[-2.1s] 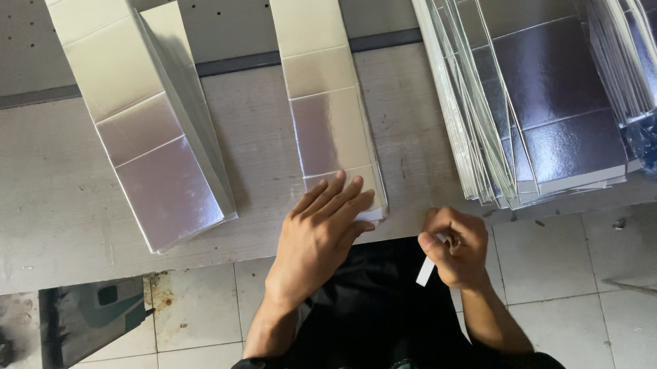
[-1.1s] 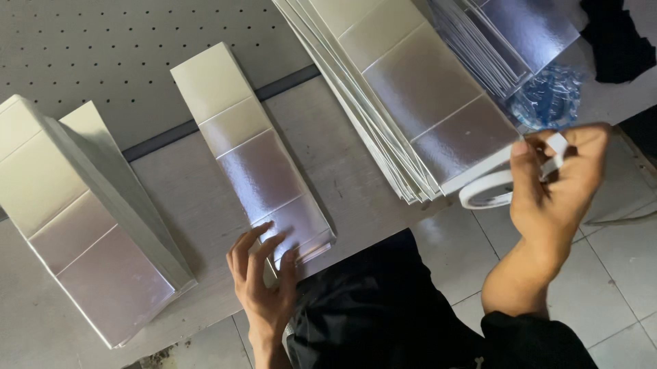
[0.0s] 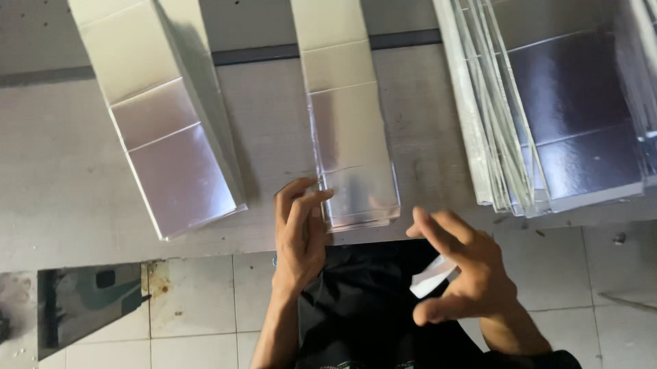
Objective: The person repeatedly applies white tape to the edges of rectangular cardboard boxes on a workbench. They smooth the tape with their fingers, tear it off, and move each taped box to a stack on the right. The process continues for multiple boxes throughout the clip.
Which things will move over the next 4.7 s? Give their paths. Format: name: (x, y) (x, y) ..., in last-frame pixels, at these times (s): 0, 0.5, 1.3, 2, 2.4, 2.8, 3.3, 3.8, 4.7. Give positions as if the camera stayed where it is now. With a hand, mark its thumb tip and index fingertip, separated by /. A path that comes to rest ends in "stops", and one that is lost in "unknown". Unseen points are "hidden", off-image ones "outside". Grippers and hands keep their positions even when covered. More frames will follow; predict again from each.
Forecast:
white tape roll: (432, 277) (366, 249) (372, 260) (401, 244) (418, 235) (420, 238) (422, 242) (426, 244) (430, 241)
left hand: (310, 210)/(330, 195) (314, 219)/(328, 200) (320, 222)/(333, 207) (328, 226)/(338, 206) (330, 223)/(340, 205) (332, 223)/(342, 205) (380, 219)/(346, 205) (341, 223)/(342, 212) (389, 206)/(393, 159)
right hand: (421, 326)/(421, 216) (351, 232)/(356, 240) (341, 217)/(353, 227) (359, 209)/(375, 212) (397, 213)/(406, 216) (391, 215)/(413, 217) (391, 214)/(411, 219) (392, 212)/(413, 220) (409, 190)/(417, 221)

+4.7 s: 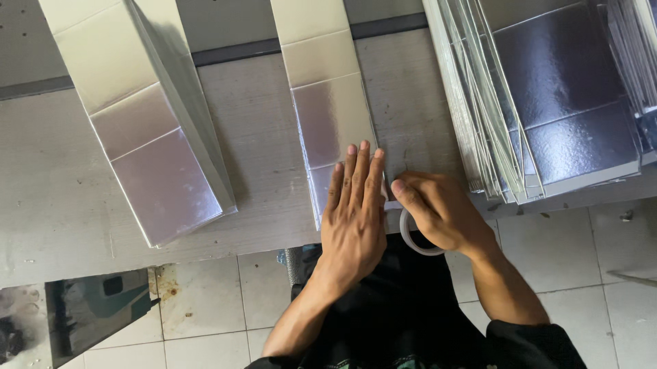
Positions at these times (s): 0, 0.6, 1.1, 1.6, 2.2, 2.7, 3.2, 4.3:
white tape roll: (420, 233) (457, 273) (437, 260) (427, 259) (424, 248) (591, 228) (607, 223) (368, 252)
flat silver cardboard box: (326, 88) (326, 88) (328, 86) (326, 86) (343, 106) (552, 71) (557, 54) (557, 54)
left hand: (377, 200)/(377, 152) (410, 212)/(386, 157) (363, 209)/(365, 172) (368, 225)/(366, 183) (391, 237)/(383, 210) (358, 215)/(347, 203) (364, 217)/(344, 192) (315, 227)/(319, 210)
right hand: (397, 182)/(407, 213) (500, 300)/(469, 270) (418, 221)/(439, 215) (410, 219)/(417, 215) (417, 201)/(443, 205) (642, 179)/outside outside (340, 217)/(350, 223)

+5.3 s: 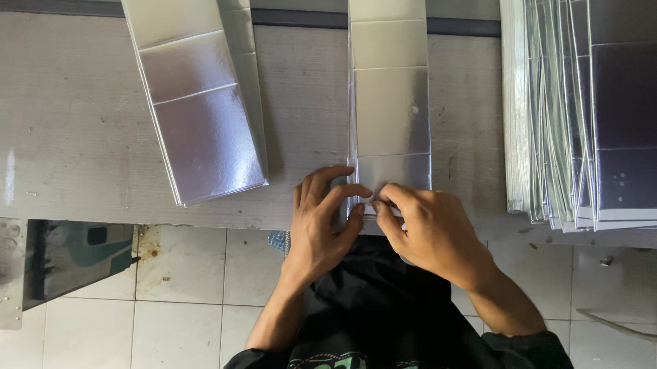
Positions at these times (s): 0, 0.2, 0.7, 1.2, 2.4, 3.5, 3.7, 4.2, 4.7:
white tape roll: hidden hidden (458, 230) (458, 236) (460, 241) (477, 269) (468, 269) (474, 263) (652, 273)
flat silver cardboard box: (391, 78) (391, 78) (391, 78) (391, 78) (391, 78) (390, 74) (392, 75) (421, 93) (651, 76)
left hand: (361, 209)/(368, 195) (362, 209)/(367, 196) (360, 209)/(369, 193) (363, 207)/(372, 194) (394, 197)/(409, 163) (418, 221)/(429, 174) (415, 220)/(427, 188) (461, 249)/(474, 218) (426, 213)/(424, 179)
right hand: (376, 203)/(384, 213) (371, 203)/(380, 206) (434, 208)/(444, 205) (425, 205)/(451, 212) (432, 189)/(443, 215) (470, 248)/(483, 257) (451, 240)/(472, 245) (476, 223)/(500, 233) outside

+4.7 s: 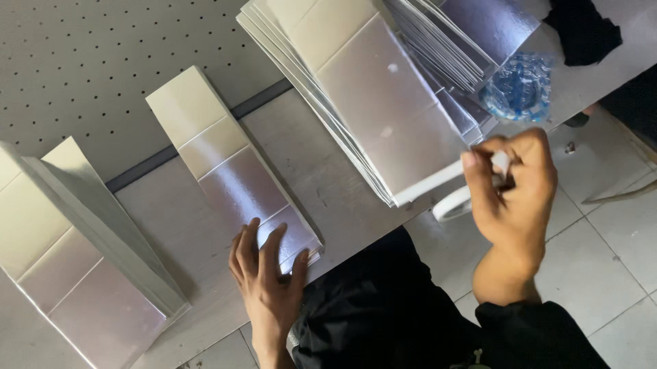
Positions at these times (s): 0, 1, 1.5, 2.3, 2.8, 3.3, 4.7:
white tape roll: (459, 202) (381, 280) (290, 292) hidden hidden (341, 259) (346, 268)
flat silver cardboard box: (364, 72) (383, 71) stops
left hand: (304, 253)/(284, 230) (272, 260)/(263, 239) (239, 285)/(247, 268) (244, 289)/(251, 273) (260, 286)/(254, 269) (252, 288)/(252, 269) (278, 268)/(264, 264)
right hand: (470, 153)/(502, 168) (379, 320)/(359, 241) (277, 282)/(286, 282) (266, 274)/(279, 276) (269, 273)/(278, 273) (304, 258)/(318, 235) (310, 247)/(332, 248)

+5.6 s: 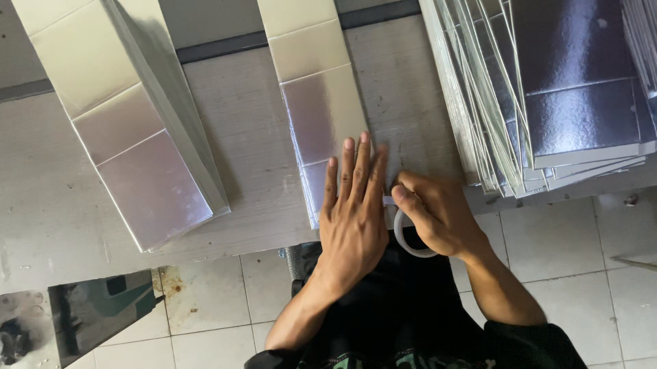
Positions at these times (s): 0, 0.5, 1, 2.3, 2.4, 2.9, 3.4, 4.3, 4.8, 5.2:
white tape roll: (415, 233) (411, 251) (432, 256) (605, 203) (607, 199) (630, 202) (409, 245) (356, 247) stops
flat silver cardboard box: (317, 82) (317, 82) (319, 80) (553, 38) stops
left hand: (375, 197)/(384, 148) (379, 192)/(378, 146) (378, 212)/(377, 167) (368, 213)/(359, 180) (368, 213)/(359, 182) (362, 219)/(354, 187) (340, 222)/(324, 188) (296, 222)/(310, 201) (299, 219)/(311, 201) (310, 217)/(310, 201)
right hand: (396, 187)/(408, 213) (389, 234)/(414, 243) (435, 237)/(448, 239) (655, 148)/outside (645, 140)/outside outside (404, 275)/(370, 204) (327, 209)/(340, 219) stops

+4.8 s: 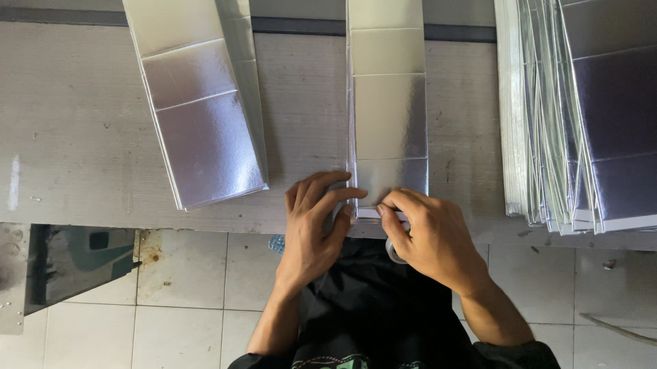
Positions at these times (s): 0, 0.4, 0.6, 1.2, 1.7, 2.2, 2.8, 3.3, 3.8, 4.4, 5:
white tape roll: (398, 248) (397, 248) (396, 248) (427, 244) (453, 240) (454, 241) (452, 251) (453, 252) (450, 251) (487, 277) (470, 274)
left hand: (347, 209)/(365, 195) (359, 210)/(364, 195) (360, 211)/(367, 197) (360, 212)/(369, 197) (363, 212)/(371, 195) (364, 214)/(372, 196) (369, 205)/(383, 190) (362, 204)/(381, 190) (422, 207)/(443, 162) (443, 209)/(440, 161) (422, 221)/(430, 196)
right hand: (378, 207)/(387, 220) (379, 208)/(387, 220) (378, 207)/(385, 218) (418, 224)/(438, 213) (426, 210)/(445, 218) (423, 207)/(448, 218) (424, 206)/(444, 224) (423, 206)/(445, 223) (446, 198)/(439, 225) (525, 306)/(494, 281) (459, 224)/(468, 231)

